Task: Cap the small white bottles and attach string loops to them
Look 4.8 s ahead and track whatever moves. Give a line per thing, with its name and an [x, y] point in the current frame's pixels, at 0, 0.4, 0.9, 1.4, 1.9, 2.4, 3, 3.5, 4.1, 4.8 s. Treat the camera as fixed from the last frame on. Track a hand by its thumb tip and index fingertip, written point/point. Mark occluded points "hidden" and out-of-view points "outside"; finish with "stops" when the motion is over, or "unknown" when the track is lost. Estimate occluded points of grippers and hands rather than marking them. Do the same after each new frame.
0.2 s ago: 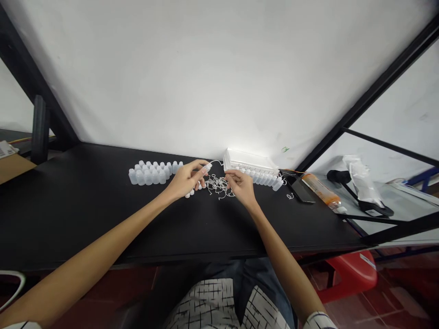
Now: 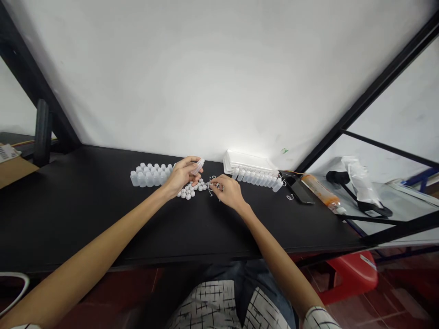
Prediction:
small translucent white bottle: [199, 164] [196, 165] [204, 177] [206, 179] [209, 181] [208, 179] stops
small white bottle cap: hidden [207, 185] [212, 176] [211, 178] [213, 180] [215, 178] [216, 178] [218, 176] [215, 178] [214, 178]
thin white string loop: [215, 163] [212, 162] [212, 172] [218, 176] hidden hidden hidden hidden hidden hidden
left hand: [201, 164]/[202, 162] [204, 162]/[201, 166] [212, 176]/[208, 179] [214, 180]/[213, 177] [211, 183]/[216, 173] [210, 182]/[216, 173] [214, 182]/[214, 178] [213, 179]/[212, 181] stops
right hand: [213, 184]/[210, 183] [209, 183]/[205, 185] [217, 173]/[216, 175] [214, 177]/[213, 176] [213, 177]/[215, 185] [214, 179]/[214, 178] [218, 172]/[220, 185] [216, 178]/[215, 177] stops

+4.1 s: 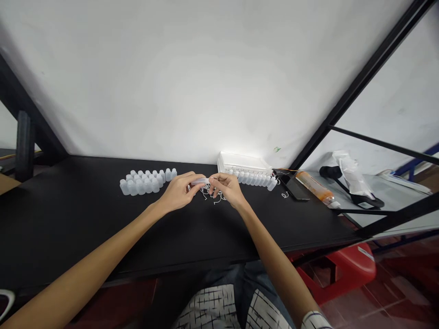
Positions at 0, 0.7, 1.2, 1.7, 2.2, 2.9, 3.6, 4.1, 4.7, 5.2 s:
small translucent white bottle: [200, 182] [199, 181] [199, 182] [200, 184] [194, 180] [195, 183] [195, 183] [198, 183] [201, 182] [271, 185]
small white bottle cap: [207, 181] [207, 182] [207, 181] [206, 184] [202, 177] [204, 180] [203, 181] [205, 181] [209, 180] [274, 179]
thin white string loop: hidden hidden hidden hidden [207, 175] [208, 175] [208, 176] [208, 177] [211, 173] [275, 174]
left hand: [204, 183]/[207, 181] [205, 182]/[207, 182] [207, 183]/[208, 182] [206, 186]/[208, 182] [202, 180]/[201, 180] [203, 184]/[203, 182] [205, 184]/[204, 183] [205, 184]/[204, 184] [209, 181]/[211, 185] [180, 162]/[180, 163]
right hand: [209, 180]/[208, 183] [208, 178]/[207, 182] [209, 178]/[209, 186] [208, 181]/[208, 185] [213, 177]/[212, 178] [213, 177]/[210, 178] [213, 177]/[211, 178] [212, 177]/[210, 178] [215, 176]/[214, 177] [270, 171]/[270, 172]

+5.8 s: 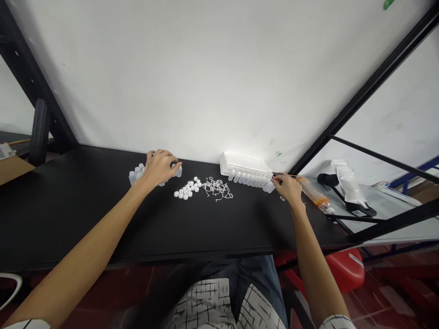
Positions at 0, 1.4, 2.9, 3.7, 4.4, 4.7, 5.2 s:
small translucent white bottle: [179, 171] [185, 166] [203, 185] [201, 184] [204, 186] [206, 187] [208, 183]
thin white string loop: hidden [221, 183] [213, 183] [214, 177] [210, 179] [210, 179] [215, 181]
left hand: [180, 163]/[178, 166] [186, 163]/[188, 166] [205, 166]/[205, 180] [200, 165]/[204, 177] [202, 173]/[205, 181] [204, 177]/[207, 183] [213, 181]/[216, 183]
right hand: [274, 180]/[273, 181] [224, 182]/[223, 184] [209, 181]/[208, 181] [212, 182]/[203, 184] [206, 190]/[203, 186] [208, 188]/[207, 187] [215, 186]/[215, 181]

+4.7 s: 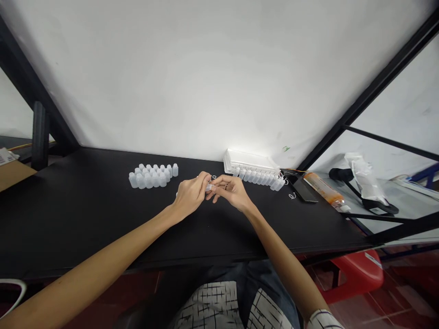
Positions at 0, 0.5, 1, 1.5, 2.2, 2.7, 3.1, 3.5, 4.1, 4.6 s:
small translucent white bottle: [209, 187] [211, 183] [210, 184] [212, 181] [211, 183] [210, 182] [209, 180] [210, 183] [193, 167] [197, 175]
thin white string loop: [213, 178] [218, 181] [216, 180] [218, 180] [216, 180] [215, 180] [216, 179] [216, 181] [197, 162] [194, 161]
left hand: [207, 177]/[209, 183] [216, 181]/[219, 183] [216, 185]/[220, 185] [216, 182]/[221, 178] [216, 185]/[220, 182] [214, 183]/[222, 180] [216, 181]/[219, 180] [215, 183]/[219, 181] [201, 166]/[199, 163] [199, 161]/[196, 171]
right hand: [211, 189]/[210, 187] [218, 186]/[219, 181] [218, 183]/[221, 182] [222, 182]/[219, 176] [218, 183]/[216, 181] [219, 180]/[218, 179] [217, 182]/[215, 177] [216, 181]/[214, 181] [207, 183]/[207, 180] [210, 175]/[209, 177]

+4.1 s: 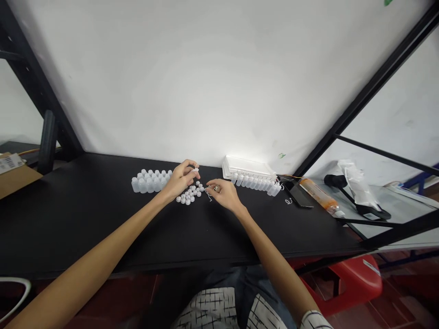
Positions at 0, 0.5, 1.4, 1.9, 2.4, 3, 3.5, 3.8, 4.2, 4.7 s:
small translucent white bottle: [193, 172] [197, 180] [201, 188] [203, 188] [203, 188] [204, 189] [205, 191] [203, 190] stops
thin white string loop: [198, 167] [194, 167] [202, 172] [204, 173] [203, 173] [205, 174] [205, 177] [204, 174] stops
left hand: [201, 172]/[199, 168] [199, 166]/[196, 176] [204, 176]/[198, 185] [205, 177]/[199, 186] [205, 177]/[200, 185] [206, 178]/[202, 187] [206, 179]/[203, 189] [206, 177]/[204, 187] stops
right hand: [207, 188]/[206, 185] [210, 180]/[209, 182] [205, 185]/[206, 190] [207, 183]/[207, 186] [208, 185]/[206, 182] [209, 191]/[207, 185] [207, 183]/[211, 198] [205, 186]/[209, 194] [205, 185]/[208, 195] [205, 185]/[205, 192]

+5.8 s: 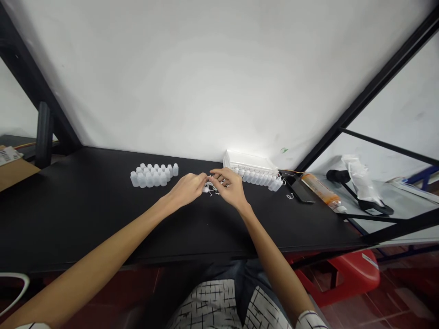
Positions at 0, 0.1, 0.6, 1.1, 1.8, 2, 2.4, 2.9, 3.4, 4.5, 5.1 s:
small translucent white bottle: [205, 187] [205, 188] [201, 178] [203, 179] [202, 180] [204, 179] [204, 176] [271, 184] stops
small white bottle cap: hidden hidden [208, 175] [210, 177] [210, 176] [210, 177] [210, 173] [273, 175] [276, 179] stops
thin white string loop: [209, 177] [209, 177] [213, 168] [212, 169] [212, 169] [211, 169] [211, 166] [272, 169] [276, 175] stops
left hand: [204, 178]/[203, 186] [204, 180]/[203, 187] [211, 174]/[205, 185] [212, 176]/[212, 182] [212, 175]/[210, 184] [212, 176]/[208, 186] [213, 174]/[209, 184] [208, 171]/[211, 178] [208, 176]/[204, 185] [179, 166]/[178, 168] [182, 163]/[183, 167]
right hand: [211, 177]/[210, 173] [211, 179]/[209, 176] [220, 170]/[218, 171] [218, 171]/[215, 173] [218, 171]/[215, 173] [216, 172]/[213, 174] [214, 170]/[211, 173] [270, 168]/[269, 171] [275, 176]/[275, 178] [245, 168]/[242, 166] [216, 185]/[217, 187]

